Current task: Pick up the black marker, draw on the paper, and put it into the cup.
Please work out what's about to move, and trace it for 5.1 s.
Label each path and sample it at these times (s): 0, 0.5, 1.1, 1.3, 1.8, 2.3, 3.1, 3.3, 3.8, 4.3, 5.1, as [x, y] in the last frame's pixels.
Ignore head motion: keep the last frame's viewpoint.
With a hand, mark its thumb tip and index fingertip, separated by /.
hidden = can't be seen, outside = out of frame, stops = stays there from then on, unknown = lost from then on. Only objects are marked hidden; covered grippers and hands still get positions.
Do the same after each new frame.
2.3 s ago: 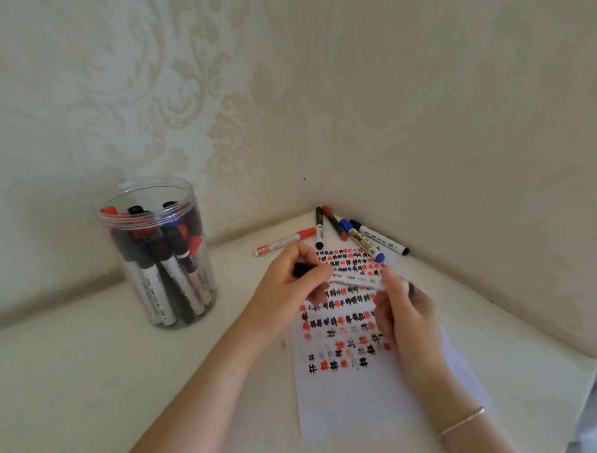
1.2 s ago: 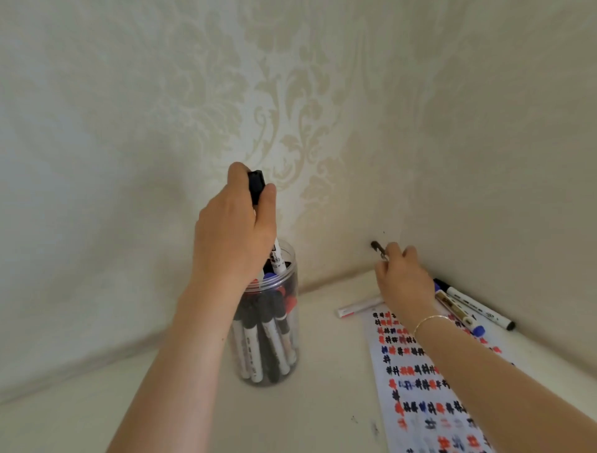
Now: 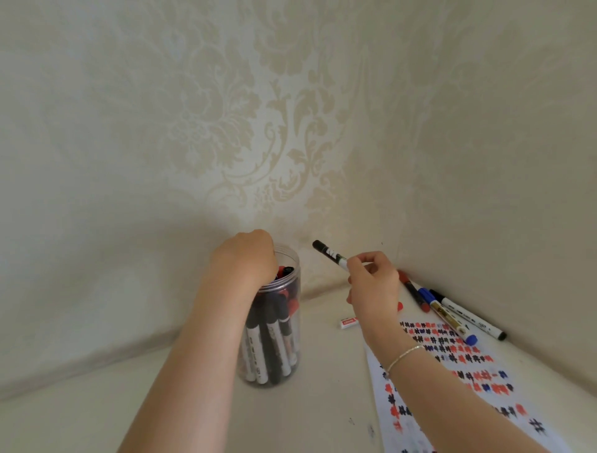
black and white marker with colored band: [340, 261] [355, 253] [469, 331] [495, 355] [502, 364] [486, 351] [555, 399] [568, 433] [542, 430] stops
left hand: [264, 260]/[265, 256] [328, 250]/[342, 218] [450, 348]/[434, 375] [466, 374]/[471, 398] [479, 385]/[492, 406] [460, 368]/[477, 387] [441, 362]/[426, 378] [439, 371]/[422, 386] [437, 375]/[420, 388] stops
right hand: [352, 257]/[350, 259] [365, 251]/[363, 255] [420, 310]/[440, 319] [421, 353]/[442, 367] [430, 355]/[462, 384] [420, 348]/[440, 353] [461, 379]/[484, 397] [477, 407]/[507, 433] [482, 419]/[507, 440] [490, 420]/[512, 436] [486, 415]/[509, 438]

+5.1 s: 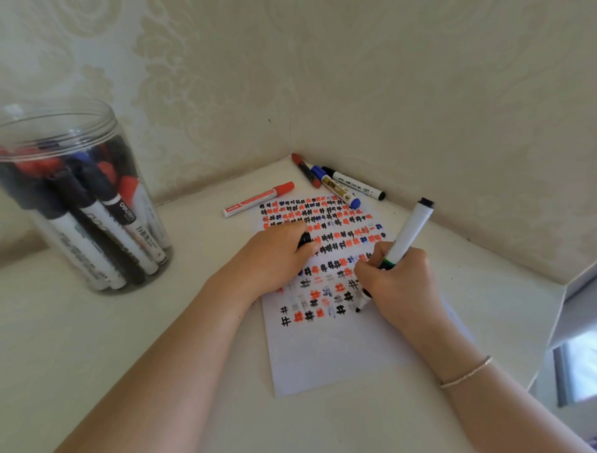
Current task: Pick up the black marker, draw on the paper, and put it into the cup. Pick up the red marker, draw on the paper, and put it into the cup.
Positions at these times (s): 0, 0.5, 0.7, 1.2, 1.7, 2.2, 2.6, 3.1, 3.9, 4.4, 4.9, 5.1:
black and white marker with colored band: [398, 251] [426, 242] [421, 242] [376, 242] [329, 218] [300, 160] outside [23, 34] [69, 119] hidden hidden hidden
white marker with red cap: [258, 199] [258, 199] [258, 199] [258, 199] [258, 199] [258, 199] [258, 199] [236, 205] [181, 131] [122, 65] [114, 91] [108, 82]
left hand: [320, 238]/[305, 253] [344, 255]/[349, 247] [344, 257]/[352, 248] [349, 252]/[354, 247] [302, 195]/[306, 233] [291, 133]/[275, 125] outside outside [92, 81]/[67, 80] [96, 124]/[71, 115] [114, 148]/[77, 121] [82, 108]/[89, 110]
right hand: [360, 259]/[376, 271] [391, 212]/[387, 232] [381, 219]/[394, 238] [356, 222]/[353, 234] [347, 205]/[353, 217] [333, 171]/[336, 188] [269, 179]/[256, 166] [277, 227]/[258, 209] [186, 140]/[179, 126] [116, 107]/[94, 96] [106, 103]/[120, 147] [109, 92]/[121, 128]

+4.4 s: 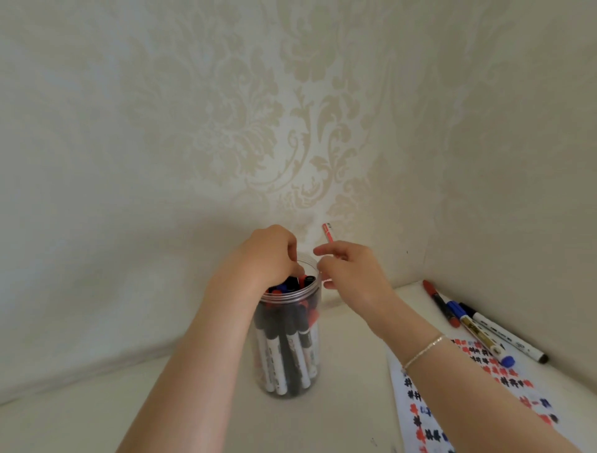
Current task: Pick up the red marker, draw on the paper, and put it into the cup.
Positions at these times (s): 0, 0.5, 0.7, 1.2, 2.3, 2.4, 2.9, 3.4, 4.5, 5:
white marker with red cap: [331, 239] [319, 250] [321, 250] [335, 249] [329, 256] [328, 254] [328, 256] [324, 261] [318, 257] [380, 265]
left hand: [303, 270]/[294, 266] [313, 291]/[291, 265] [299, 260]/[298, 257] [300, 275]/[292, 254] [308, 290]/[312, 294] [324, 306]/[307, 295] [316, 276]/[298, 280] [313, 293]/[329, 300] [303, 296]/[307, 301] [356, 232]/[357, 234]
right hand: [320, 263]/[307, 253] [312, 257]/[309, 282] [316, 250]/[322, 279] [326, 267]/[321, 275] [322, 259]/[327, 281] [322, 258]/[322, 281] [322, 257]/[323, 282] [322, 258]/[322, 281] [319, 255]/[318, 281] [376, 270]/[380, 254]

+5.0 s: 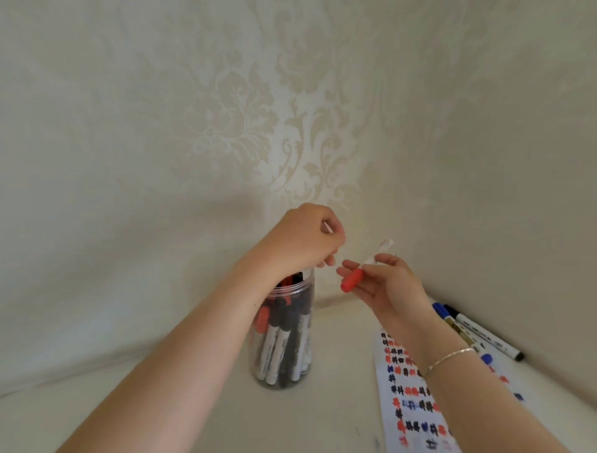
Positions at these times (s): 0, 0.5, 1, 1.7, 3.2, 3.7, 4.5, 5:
white marker with red cap: [367, 266] [419, 290] [418, 296] [488, 329] [563, 443] [575, 451] [562, 449] outside
left hand: [344, 235]/[345, 237] [423, 307]/[417, 328] [406, 302]/[395, 329] [407, 331]/[392, 345] [425, 362]/[407, 381] [425, 369]/[403, 377] [424, 368]/[403, 377] [427, 370]/[407, 381]
right hand: [363, 271]/[367, 255] [383, 286]/[404, 295] [395, 300]/[399, 296] [461, 307]/[466, 327] [504, 423]/[524, 450] [509, 437]/outside [509, 443]/outside [522, 406]/[553, 448]

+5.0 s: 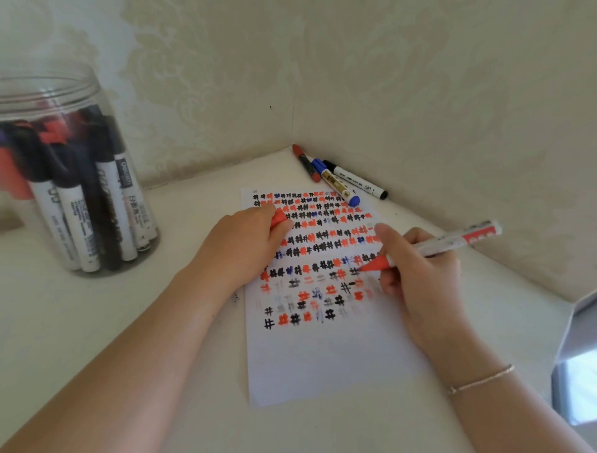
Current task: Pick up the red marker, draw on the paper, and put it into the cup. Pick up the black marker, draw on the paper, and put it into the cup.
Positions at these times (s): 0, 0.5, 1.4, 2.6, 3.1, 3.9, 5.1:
white marker with red cap: [429, 247] [414, 211] [325, 190] [146, 24] outside [49, 99] [60, 112]
dark marker with red ends: hidden hidden hidden [299, 143] [299, 143] [299, 143] [263, 207]
left hand: [294, 217]/[275, 233] [332, 247]/[331, 227] [301, 200]/[315, 223] outside outside [64, 61]/[38, 43] [85, 82]/[77, 88]
right hand: [376, 225]/[397, 253] [377, 191]/[389, 207] [342, 156]/[343, 162] [223, 78]/[203, 104] [186, 156]/[157, 141] [186, 172]/[158, 165] [259, 154]/[259, 153]

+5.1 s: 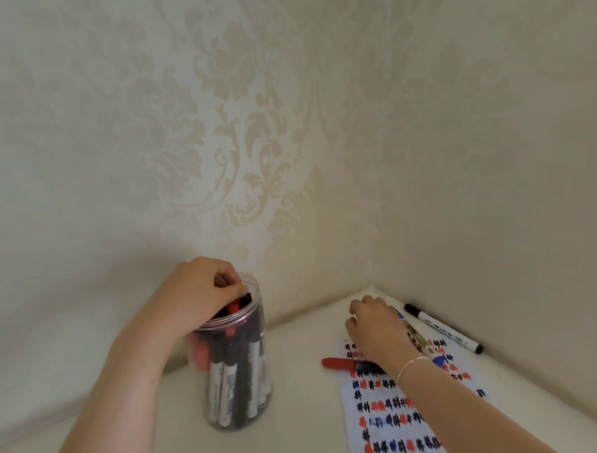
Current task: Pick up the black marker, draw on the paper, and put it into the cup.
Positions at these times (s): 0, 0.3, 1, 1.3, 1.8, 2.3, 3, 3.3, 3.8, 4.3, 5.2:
dark marker with red ends: [359, 366] [346, 381] [357, 365] [386, 336] [491, 305] outside outside outside outside outside outside
left hand: [248, 286]/[244, 292] [243, 266]/[243, 275] [360, 353]/[345, 361] [363, 350]/[360, 347] [364, 378]/[359, 403] [407, 409]/[392, 430] [401, 400]/[392, 416] [403, 402]/[392, 419] [402, 403]/[392, 423] [415, 420]/[389, 419] [417, 421]/[390, 421]
right hand: [350, 309]/[349, 304] [330, 384]/[347, 372] [345, 313]/[361, 348] [352, 322]/[365, 338] [434, 285]/[449, 293] [458, 450]/outside outside outside outside [465, 429]/outside outside

